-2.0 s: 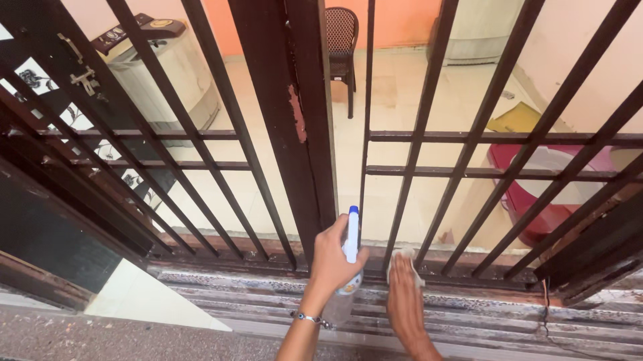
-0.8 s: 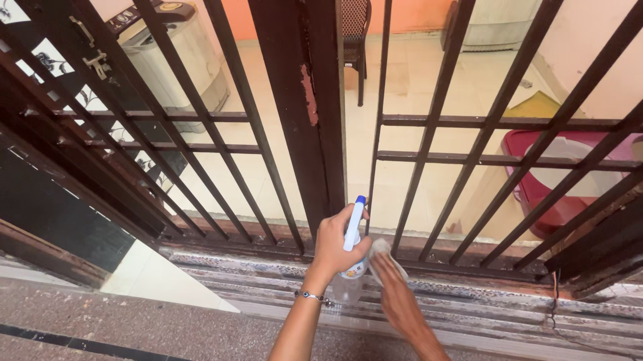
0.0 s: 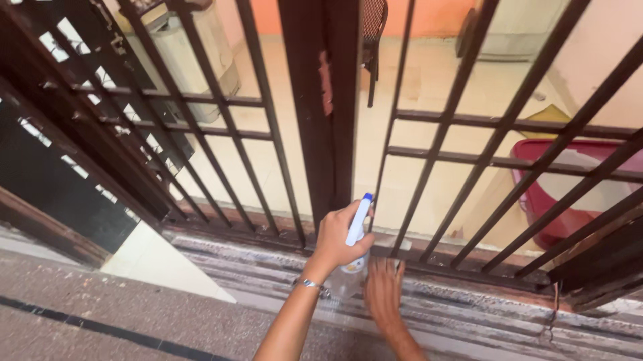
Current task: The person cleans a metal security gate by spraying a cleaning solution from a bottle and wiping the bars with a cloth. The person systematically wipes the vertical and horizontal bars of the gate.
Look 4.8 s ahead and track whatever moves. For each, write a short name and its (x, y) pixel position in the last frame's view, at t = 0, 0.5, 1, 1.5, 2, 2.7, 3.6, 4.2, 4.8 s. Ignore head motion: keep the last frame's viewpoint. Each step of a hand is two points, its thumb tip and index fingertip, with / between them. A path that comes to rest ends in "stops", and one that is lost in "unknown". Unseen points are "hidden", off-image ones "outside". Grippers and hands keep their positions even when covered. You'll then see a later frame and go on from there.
clear spray bottle with white and blue nozzle: (352, 259) (351, 261) (358, 257) (358, 257) (357, 254) (364, 249) (363, 256) stops
grey-white wiping cloth: (390, 255) (387, 268) (421, 263) (440, 261) (386, 244) (506, 288) (384, 241) (398, 249) (476, 264)
right hand: (365, 282)/(372, 256) (376, 286)/(376, 261) (409, 279)/(412, 255) (417, 295)/(421, 266) (382, 275)/(378, 254) (494, 298)/(507, 277) (382, 267)/(379, 245) (399, 275)/(391, 252) (460, 280)/(464, 276)

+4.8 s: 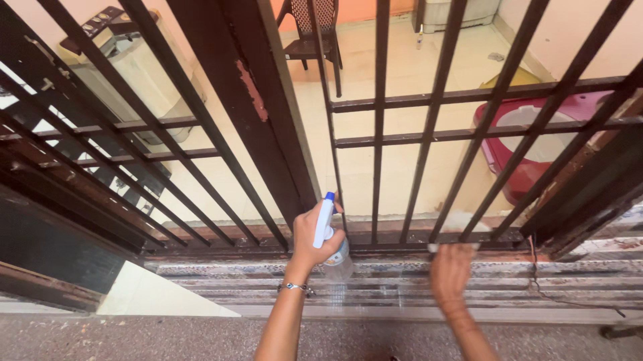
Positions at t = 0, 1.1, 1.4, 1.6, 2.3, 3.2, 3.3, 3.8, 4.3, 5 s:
clear spray bottle with white and blue nozzle: (333, 251) (327, 253) (326, 253) (324, 252) (326, 254) (334, 249) (334, 249) (349, 263) (385, 237) (382, 233)
grey-white wiping cloth: (454, 235) (362, 235) (365, 230) (368, 245) (412, 240) (413, 230) (417, 236) (408, 244) (412, 231) (444, 234)
left hand: (338, 228)/(339, 205) (339, 231)/(338, 214) (338, 232)/(336, 215) (336, 232)/(335, 215) (337, 233)/(337, 214) (339, 227)/(337, 208) (340, 227)/(337, 206) (355, 249)/(343, 225) (394, 227)/(383, 206) (387, 224)/(376, 196)
right hand: (442, 253)/(446, 248) (363, 258)/(357, 242) (365, 249)/(357, 225) (373, 271)/(362, 252) (410, 262)/(403, 236) (403, 257)/(407, 240) (404, 258)/(407, 243) (405, 265)/(402, 243) (406, 262)/(402, 248) (430, 257)/(428, 243)

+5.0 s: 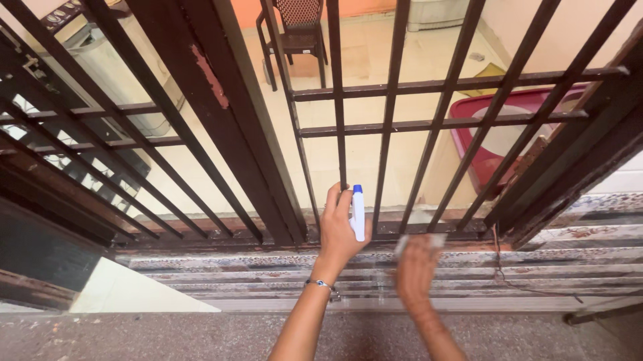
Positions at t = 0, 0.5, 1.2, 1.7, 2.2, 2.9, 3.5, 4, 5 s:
clear spray bottle with white and blue nozzle: (359, 227) (358, 226) (358, 228) (353, 225) (348, 227) (339, 233) (345, 229) (350, 227) (352, 222)
grey-white wiping cloth: (422, 231) (419, 230) (453, 235) (412, 226) (391, 228) (361, 250) (373, 236) (366, 241) (463, 225)
left hand: (363, 218)/(353, 190) (361, 215)/(350, 190) (364, 219)/(355, 193) (361, 218)/(352, 190) (359, 226)/(355, 197) (351, 240)/(358, 207) (350, 236)/(358, 207) (353, 235)/(360, 206) (361, 230)/(362, 201)
right hand: (408, 253)/(407, 239) (415, 262)/(416, 239) (441, 248)/(447, 234) (406, 246)/(405, 234) (387, 238)/(388, 219) (341, 262)/(344, 245) (358, 247)/(359, 236) (360, 252)/(362, 243) (455, 251)/(457, 242)

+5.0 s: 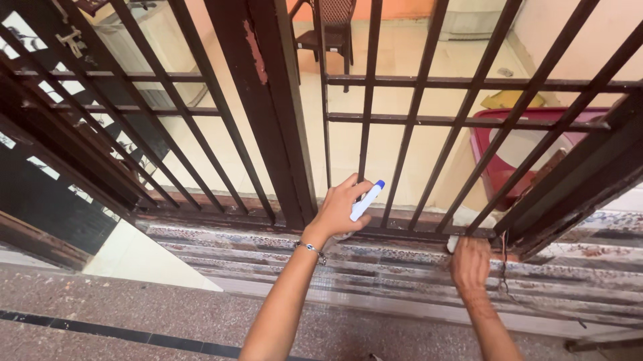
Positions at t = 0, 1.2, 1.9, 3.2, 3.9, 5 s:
clear spray bottle with white and blue nozzle: (360, 209) (321, 282) (305, 268) (360, 217) (357, 224) (371, 215)
grey-white wiping cloth: (468, 227) (352, 256) (306, 215) (320, 183) (318, 225) (324, 217)
left hand: (368, 218)/(371, 189) (330, 290)/(338, 267) (317, 265)/(308, 237) (323, 206)/(322, 189) (320, 246)/(316, 221) (337, 253)/(321, 217)
right hand: (457, 251)/(461, 243) (351, 260)/(347, 247) (296, 289)/(313, 244) (358, 203)/(385, 174) (354, 211)/(364, 178) (359, 195)/(371, 170)

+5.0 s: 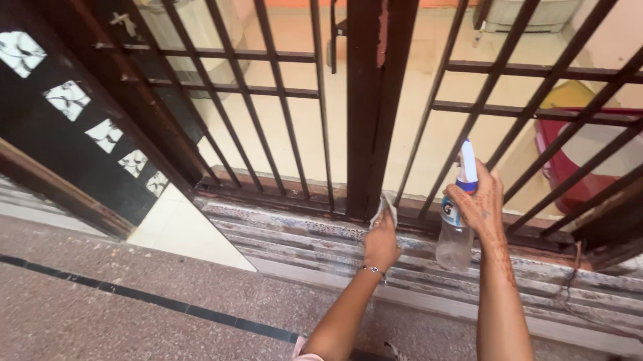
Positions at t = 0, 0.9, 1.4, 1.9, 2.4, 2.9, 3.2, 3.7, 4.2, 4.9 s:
clear spray bottle with white and blue nozzle: (459, 211) (456, 205) (455, 210) (455, 210) (455, 213) (455, 211) (456, 214) (452, 224) (385, 234) (376, 247)
grey-white wiping cloth: (385, 210) (386, 206) (385, 209) (352, 143) (373, 94) (382, 113) (366, 108) (369, 111) (360, 126) (300, 191)
left hand: (397, 247)/(382, 210) (405, 243)/(382, 199) (385, 226)/(384, 213) (332, 176)/(334, 140) (416, 132)/(383, 88) (418, 152)/(407, 109) (395, 145)/(380, 105) (390, 149)/(388, 114) (365, 155)/(358, 121) (292, 209)/(284, 174)
right hand: (448, 188)/(460, 163) (448, 182)/(462, 155) (448, 185)/(464, 159) (446, 186)/(464, 158) (447, 188)/(464, 163) (448, 188)/(468, 160) (450, 189)/(468, 162) (451, 199)/(472, 172) (379, 219)/(395, 178) (375, 227)/(386, 206)

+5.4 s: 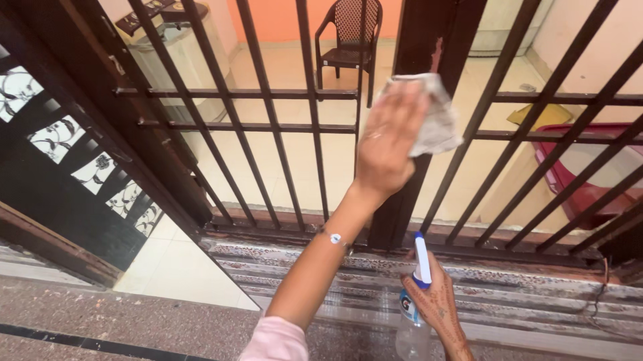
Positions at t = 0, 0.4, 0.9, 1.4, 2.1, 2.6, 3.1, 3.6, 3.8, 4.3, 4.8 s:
clear spray bottle with white and blue nozzle: (415, 299) (453, 270) (461, 213) (463, 210) (460, 207) (454, 207) (453, 206) (450, 210) (451, 212) (447, 211) (451, 218)
grey-white wiping cloth: (422, 114) (388, 186) (394, 177) (389, 184) (400, 211) (395, 222) (380, 226) (364, 245) (378, 196) (382, 148) (391, 130)
left hand: (394, 141)/(416, 101) (378, 197)/(406, 176) (391, 191)/(414, 166) (386, 197)/(407, 171) (403, 225)/(416, 204) (398, 236)/(412, 218) (376, 237)/(399, 223) (356, 255)/(383, 247) (375, 210)/(398, 191) (388, 176)/(398, 142) (395, 155)/(416, 121)
right hand: (405, 276)/(411, 256) (447, 248)/(460, 226) (452, 199)/(468, 153) (453, 197)/(449, 162) (449, 197)/(447, 160) (443, 195)/(447, 156) (446, 197)/(449, 158) (444, 195)/(448, 161) (445, 194)/(449, 162) (447, 195)/(448, 164) (445, 202)/(446, 168)

